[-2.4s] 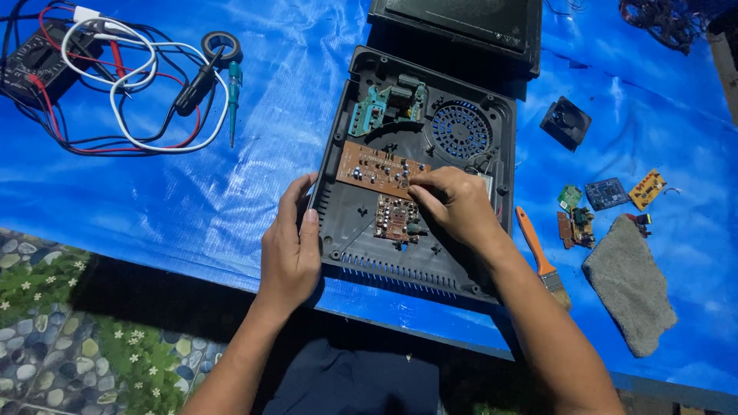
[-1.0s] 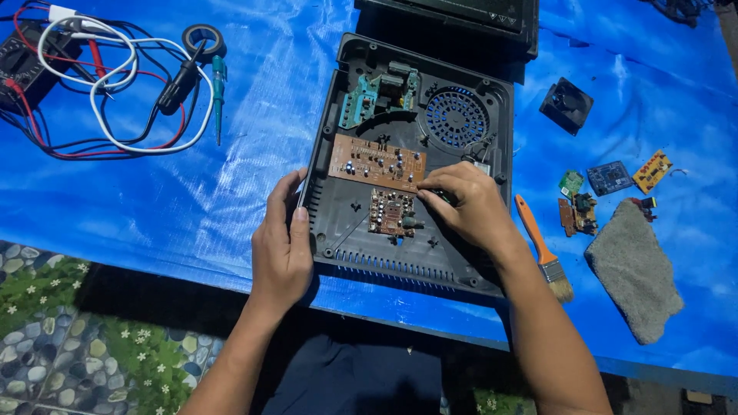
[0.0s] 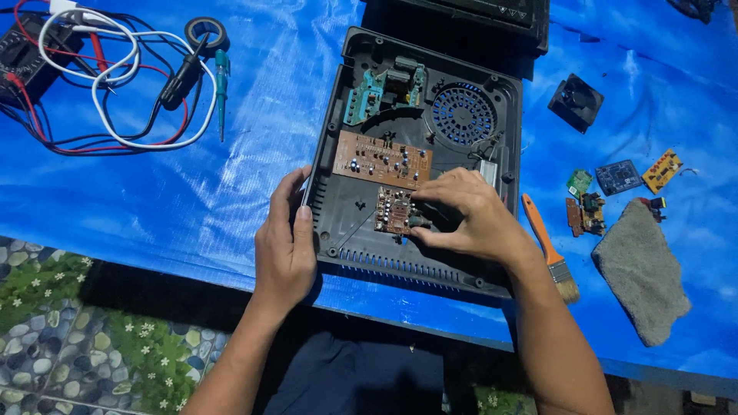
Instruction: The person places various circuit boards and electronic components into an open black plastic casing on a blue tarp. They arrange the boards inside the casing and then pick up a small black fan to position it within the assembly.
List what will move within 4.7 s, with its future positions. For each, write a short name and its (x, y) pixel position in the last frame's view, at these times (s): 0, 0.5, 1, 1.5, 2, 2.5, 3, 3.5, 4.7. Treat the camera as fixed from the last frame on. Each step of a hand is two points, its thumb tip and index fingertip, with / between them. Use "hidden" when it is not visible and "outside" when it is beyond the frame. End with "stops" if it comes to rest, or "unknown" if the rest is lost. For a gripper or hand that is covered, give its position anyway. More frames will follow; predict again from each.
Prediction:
small square brown circuit board: (397, 212) (404, 214) (399, 213) (399, 213) (405, 216) (407, 218) stops
yellow circuit board with green transformer: (593, 213) (593, 213) (593, 213) (593, 213) (593, 213) (593, 213) (593, 213) (593, 213) (562, 180)
right hand: (413, 233)/(416, 198) (423, 235)/(425, 191) (415, 234)/(416, 194) (409, 226)/(414, 197) (417, 230)/(422, 201) (423, 229)/(429, 199) (623, 184)/(634, 178) (610, 205)/(640, 193) (579, 190)/(575, 152)

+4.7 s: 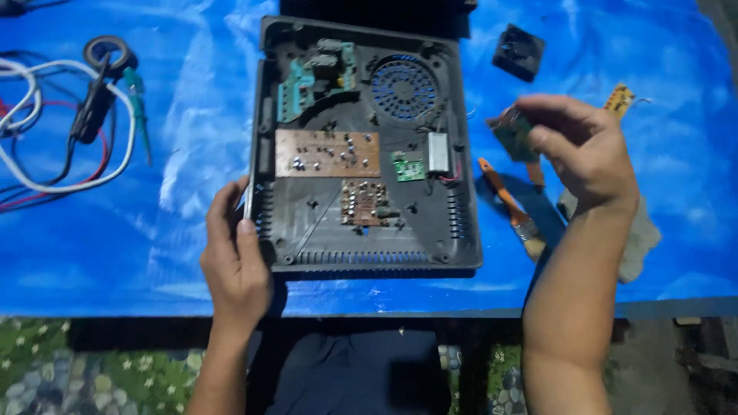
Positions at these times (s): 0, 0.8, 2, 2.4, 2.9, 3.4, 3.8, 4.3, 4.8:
yellow circuit board with green transformer: (515, 135) (443, 213) (436, 224) (436, 225) (438, 228) (438, 225) (437, 228) (436, 238) (439, 236)
right hand: (535, 141)/(525, 102) (444, 222)/(437, 204) (446, 221)/(438, 202) (447, 218)/(438, 199) (446, 223)/(440, 208) (443, 221)/(440, 206) (442, 227)/(436, 209) (447, 228)/(442, 225) (448, 257)/(433, 213)

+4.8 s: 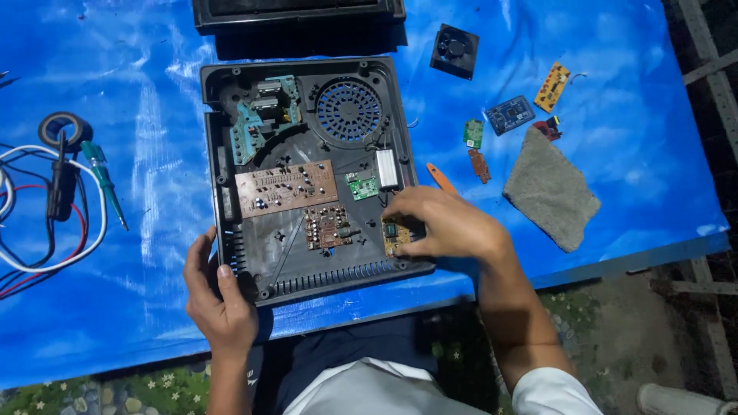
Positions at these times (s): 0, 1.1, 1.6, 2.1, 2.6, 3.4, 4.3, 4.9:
small green circuit board: (473, 134) (473, 134) (467, 131) (457, 128) (409, 159) (302, 135) (291, 136) (295, 122)
right hand: (408, 254)/(389, 216) (472, 146)/(492, 119) (467, 143)/(472, 117) (468, 132)/(469, 125) (430, 143)/(420, 137) (318, 121)/(305, 114) (306, 139)/(302, 122) (312, 117)/(303, 101)

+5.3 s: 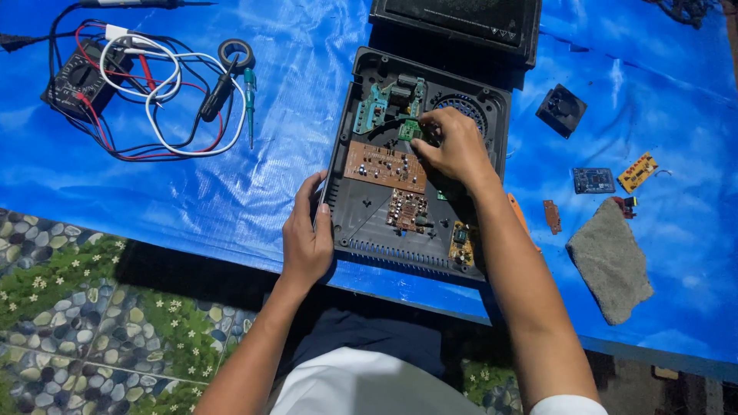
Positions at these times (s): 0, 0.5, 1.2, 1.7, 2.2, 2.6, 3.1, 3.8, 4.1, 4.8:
blue circuit board: (594, 180) (594, 180) (594, 180) (594, 180) (594, 180) (594, 180) (594, 180) (590, 186) (578, 186) (423, 196)
right hand: (420, 140)/(424, 120) (421, 139)/(420, 127) (420, 134)/(423, 124) (423, 136)/(426, 130) (425, 136)/(428, 129) (429, 139)/(429, 130) (424, 142)/(429, 131) (567, 189)/(600, 189) (554, 194)/(597, 169) (438, 216)/(430, 169)

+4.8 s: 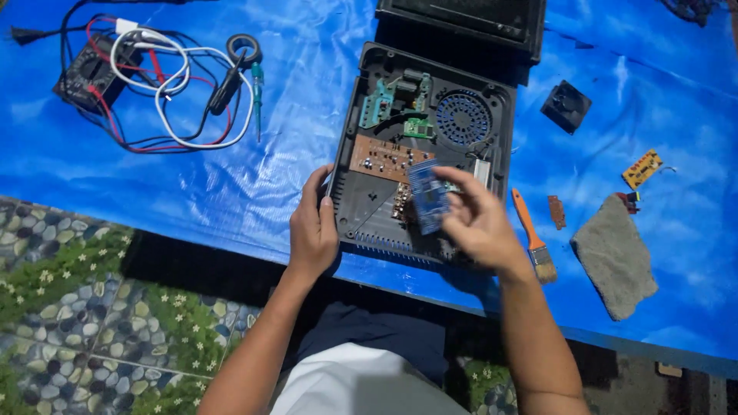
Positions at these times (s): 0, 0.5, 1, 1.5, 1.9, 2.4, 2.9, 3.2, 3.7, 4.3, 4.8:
blue circuit board: (428, 197) (354, 201) (373, 211) (376, 229) (381, 232) (383, 233) (380, 234) (387, 236) (393, 244) (386, 244) (356, 205)
right hand: (443, 218)/(436, 170) (371, 213)/(360, 175) (398, 208)/(375, 194) (392, 217)/(381, 205) (416, 223)/(408, 197) (416, 225)/(409, 211) (410, 234)/(403, 220) (417, 229)/(412, 223) (418, 235)/(410, 230) (416, 239)/(407, 233) (372, 224)/(372, 222)

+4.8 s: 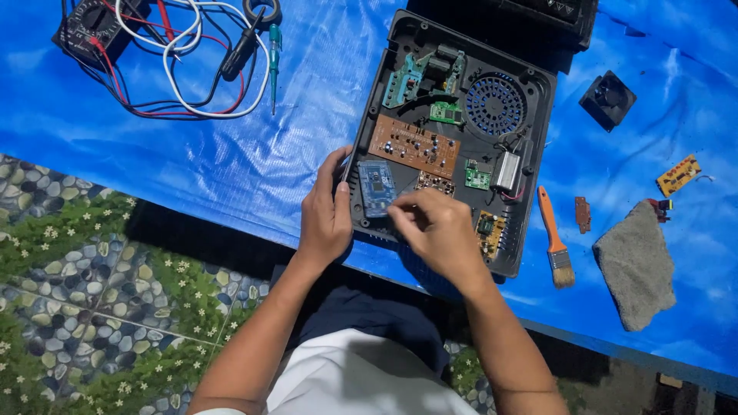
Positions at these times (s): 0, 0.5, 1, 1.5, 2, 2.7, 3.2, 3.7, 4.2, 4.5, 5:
narrow reddish-brown circuit board: (582, 214) (582, 214) (582, 214) (582, 214) (582, 214) (582, 214) (582, 214) (582, 214) (582, 214) (583, 209) (566, 205)
left hand: (341, 183)/(345, 147) (341, 181)/(345, 145) (340, 180)/(345, 143) (340, 180)/(345, 144) (342, 181)/(346, 145) (340, 181)/(346, 146) (341, 182)/(346, 146) (344, 182)/(349, 148) (355, 183)/(358, 143) (356, 186)/(357, 145) (354, 180)/(357, 144)
right hand: (394, 210)/(394, 208) (372, 217)/(376, 214) (373, 215)/(377, 212) (371, 212)/(372, 212) (378, 219)/(374, 204) (416, 165)/(425, 129) (416, 164)/(426, 132) (468, 160)/(488, 124) (573, 226)/(597, 214) (585, 222)/(594, 210) (571, 220)/(575, 210)

